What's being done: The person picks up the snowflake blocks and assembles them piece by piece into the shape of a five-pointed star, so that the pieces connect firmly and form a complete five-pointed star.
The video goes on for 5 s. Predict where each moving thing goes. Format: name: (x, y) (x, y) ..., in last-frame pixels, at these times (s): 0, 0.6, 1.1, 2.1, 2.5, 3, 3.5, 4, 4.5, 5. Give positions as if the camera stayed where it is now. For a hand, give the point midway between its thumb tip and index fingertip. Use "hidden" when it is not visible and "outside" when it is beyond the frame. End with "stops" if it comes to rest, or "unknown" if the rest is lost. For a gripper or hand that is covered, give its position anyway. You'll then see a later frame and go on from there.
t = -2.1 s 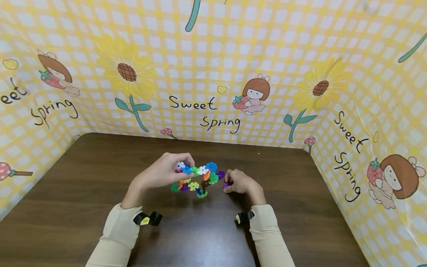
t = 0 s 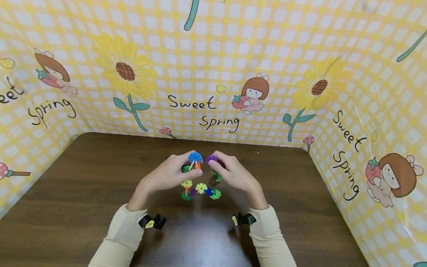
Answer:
purple snowflake block: (211, 159) (206, 169) (205, 169) (203, 168) stops
right hand: (203, 165) (198, 173) (196, 175) (195, 173) (194, 176) (194, 173) (196, 176) (198, 174) (198, 177) (197, 173)

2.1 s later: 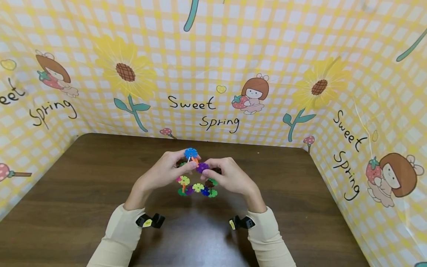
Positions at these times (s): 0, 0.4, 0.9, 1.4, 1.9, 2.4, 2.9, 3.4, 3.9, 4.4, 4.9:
multicolored snowflake block star: (197, 178) (198, 179) (198, 179) (195, 178) (196, 178) (197, 179) (197, 178) (196, 178) (196, 178) (202, 177) (206, 184)
purple snowflake block: (203, 168) (202, 171) (202, 168) (198, 169) (200, 171) (200, 171) (201, 169) (199, 171) (199, 170) (210, 166) (213, 174)
left hand: (190, 165) (193, 167) (194, 165) (188, 166) (189, 168) (190, 167) (193, 170) (191, 172) (187, 169) (179, 169) (179, 174)
right hand: (195, 174) (194, 176) (194, 173) (196, 176) (198, 174) (198, 177) (197, 174) (194, 173) (195, 173) (205, 168) (207, 175)

